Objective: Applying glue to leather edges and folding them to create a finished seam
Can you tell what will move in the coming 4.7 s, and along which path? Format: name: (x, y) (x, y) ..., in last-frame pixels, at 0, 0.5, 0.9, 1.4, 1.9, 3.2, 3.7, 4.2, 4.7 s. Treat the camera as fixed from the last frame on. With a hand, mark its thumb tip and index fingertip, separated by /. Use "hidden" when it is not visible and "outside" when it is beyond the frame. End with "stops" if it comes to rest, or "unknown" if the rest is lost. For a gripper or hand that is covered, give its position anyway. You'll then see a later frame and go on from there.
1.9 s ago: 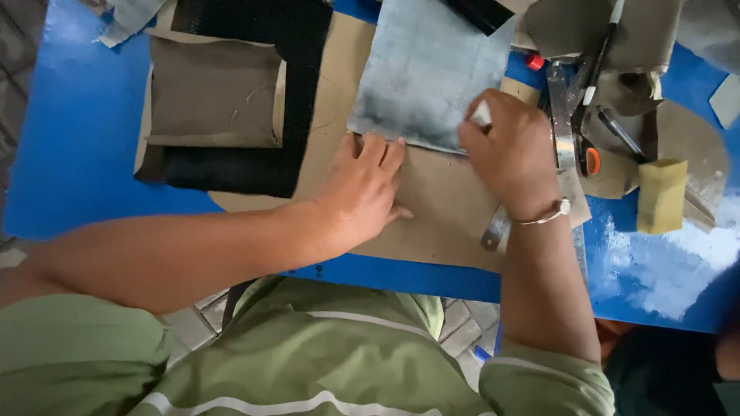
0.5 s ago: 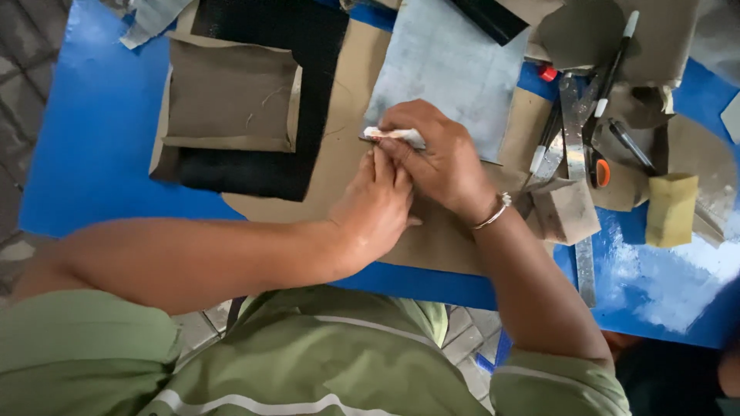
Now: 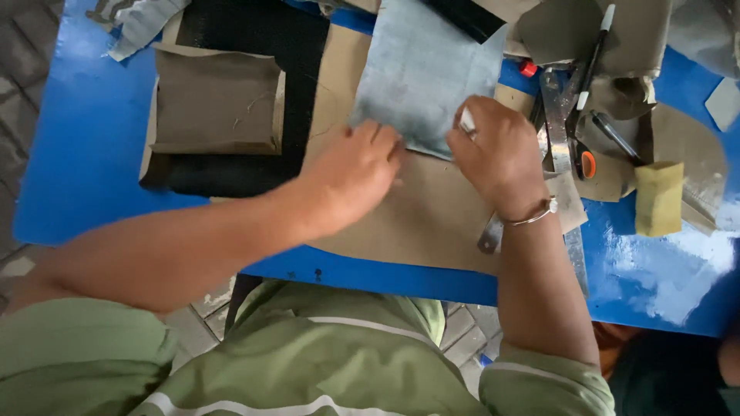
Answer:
black leather piece with grey-blue backing: (428, 76) (433, 71) (434, 69) (436, 72) (437, 71) (428, 73) (424, 73) (427, 55) (425, 63)
small white glue tube: (467, 120) (448, 143) (454, 138) (451, 143) (444, 145) (455, 143) (499, 98) (382, 85) (458, 112)
left hand: (404, 179)/(393, 152) (386, 138)/(382, 143) (385, 125)/(393, 118) (383, 124)/(387, 134) (363, 116)/(374, 137) (414, 197)/(415, 138) (411, 200)/(413, 139) (407, 204)/(406, 147) (418, 211)/(412, 140)
right hand: (456, 131)/(461, 131) (443, 156)/(449, 144) (449, 148)/(451, 137) (449, 149)/(443, 144) (452, 150)/(455, 149) (447, 147)/(449, 141) (479, 89)/(466, 87) (361, 87)/(367, 93) (435, 115)/(441, 111)

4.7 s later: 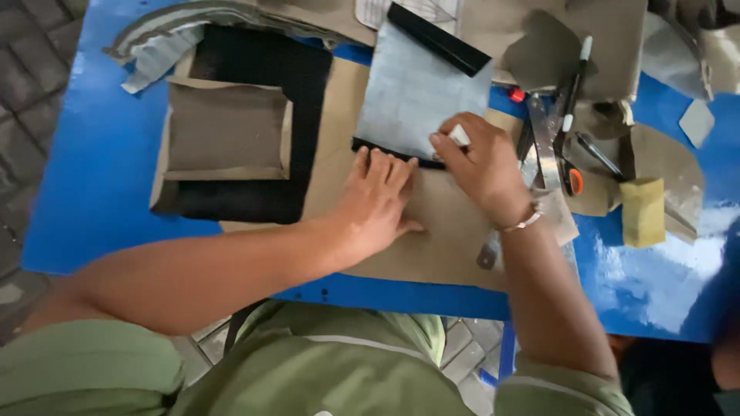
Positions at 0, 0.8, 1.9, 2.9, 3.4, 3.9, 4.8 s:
black leather piece with grey-blue backing: (423, 92) (434, 99) (435, 100) (433, 101) (433, 99) (431, 105) (412, 98)
small white glue tube: (457, 138) (460, 163) (457, 169) (457, 167) (460, 163) (455, 172) (441, 124)
left hand: (420, 230)/(413, 163) (400, 173)/(404, 166) (394, 152)/(387, 162) (373, 151)/(378, 161) (364, 144)/(394, 144) (371, 154)/(380, 156) (419, 218)/(418, 155)
right hand: (435, 141)/(440, 137) (454, 183)/(461, 164) (450, 182)/(457, 170) (449, 177)/(453, 164) (454, 174)/(459, 158) (460, 177)/(456, 169) (420, 120)/(421, 134)

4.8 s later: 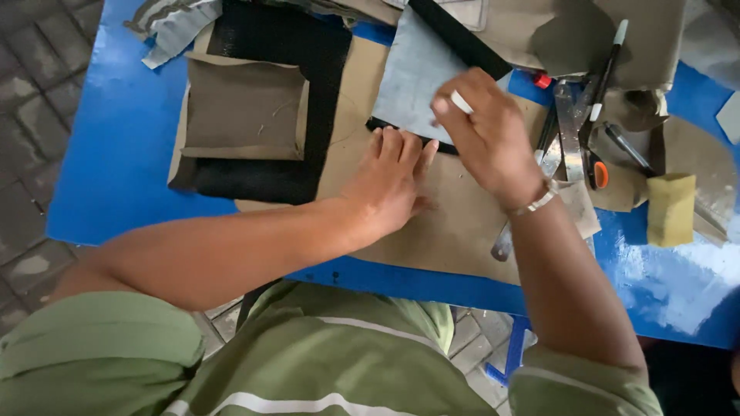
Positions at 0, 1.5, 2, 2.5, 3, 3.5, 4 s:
black leather piece with grey-blue backing: (430, 79) (438, 88) (438, 83) (445, 84) (448, 90) stops
small white glue tube: (459, 104) (485, 123) (465, 119) (461, 144) (459, 152) (460, 156) (460, 161)
left hand: (431, 204)/(433, 139) (434, 205)/(440, 147) (433, 204)/(438, 148) (422, 152)/(418, 146) (408, 142)/(401, 145) (407, 155)/(400, 146) (408, 159)/(397, 146)
right hand: (438, 99)/(437, 114) (466, 125)/(473, 124) (449, 121)/(453, 119) (457, 161)/(459, 145) (455, 166)/(460, 153) (455, 170)/(461, 157) (450, 170)/(461, 161)

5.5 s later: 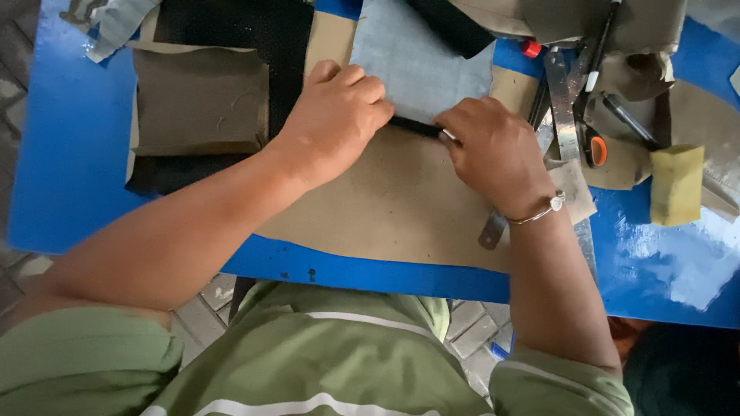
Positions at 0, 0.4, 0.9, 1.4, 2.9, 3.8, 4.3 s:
black leather piece with grey-blue backing: (421, 67) (421, 64) (417, 73) (415, 73) (404, 75) (394, 61) (413, 72)
small white glue tube: (449, 135) (451, 134) (445, 140) (447, 141) (467, 98) (410, 77) (461, 132)
left hand: (365, 118)/(367, 125) (380, 121)/(377, 119) (375, 128)/(375, 128) (411, 189)/(405, 139) (416, 201)/(414, 134) (403, 204)/(414, 135) (388, 146)/(384, 139)
right hand: (454, 136)/(444, 128) (440, 133)/(440, 126) (451, 137)/(450, 139) (454, 131)/(451, 140) (438, 105)/(442, 102) (381, 88)/(388, 80) (448, 127)/(451, 120)

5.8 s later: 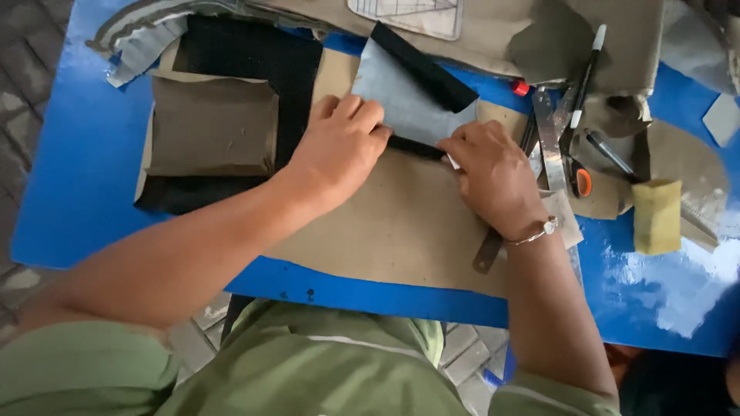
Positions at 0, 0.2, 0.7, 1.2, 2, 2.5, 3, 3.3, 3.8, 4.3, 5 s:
black leather piece with grey-blue backing: (414, 97) (416, 97) (411, 107) (412, 106) (405, 107) (397, 108) (376, 99) (398, 113) (380, 98) (392, 108) (404, 107)
small white glue tube: (452, 162) (453, 156) (449, 168) (452, 165) (458, 160) (446, 104) (371, 99) (473, 139) (392, 110) (435, 119) (445, 144)
left hand: (370, 141)/(370, 145) (371, 136)/(378, 137) (367, 140)/(373, 157) (365, 131)/(374, 143) (416, 211)/(413, 160) (409, 221)/(408, 160) (398, 212)/(398, 177) (410, 222)/(408, 162) (400, 223)/(400, 175) (411, 224)/(408, 160) (414, 223)/(409, 165)
right hand: (458, 167)/(443, 149) (447, 156)/(444, 141) (448, 162)/(443, 166) (454, 161)/(434, 152) (442, 157)/(441, 143) (426, 89)/(425, 97) (340, 98)/(345, 97) (453, 129)/(455, 133) (369, 107)/(377, 107) (409, 118)/(411, 117) (434, 170)/(441, 157)

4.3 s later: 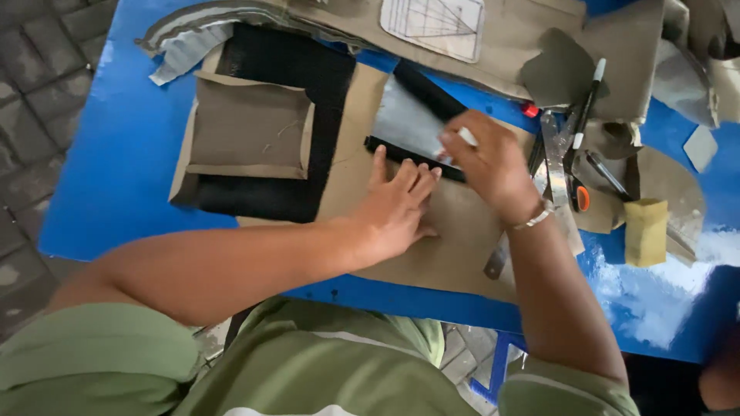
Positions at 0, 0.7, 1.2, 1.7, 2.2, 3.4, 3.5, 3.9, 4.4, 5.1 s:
black leather piece with grey-blue backing: (421, 125) (434, 125) (435, 121) (437, 119) (440, 122) (434, 121) (434, 121) (440, 116) (432, 105) (430, 113)
small white glue tube: (465, 138) (471, 160) (475, 175) (499, 164) (530, 149) (502, 142) (511, 148) (465, 158) (468, 124) (477, 122)
left hand: (433, 233)/(434, 174) (438, 232)/(434, 178) (441, 222)/(448, 163) (445, 214)/(439, 155) (441, 211)/(440, 156) (439, 220)/(439, 161) (440, 208)/(438, 163) (429, 145)/(419, 155) (397, 157)/(409, 162) (424, 198)/(426, 146)
right hand: (442, 136)/(442, 134) (460, 184)/(466, 172) (464, 174)/(468, 168) (469, 160)/(468, 158) (511, 138)/(500, 133) (478, 140)/(480, 138) (497, 142)/(496, 146) (454, 152)/(459, 146) (463, 124)/(459, 89) (474, 124)/(481, 97)

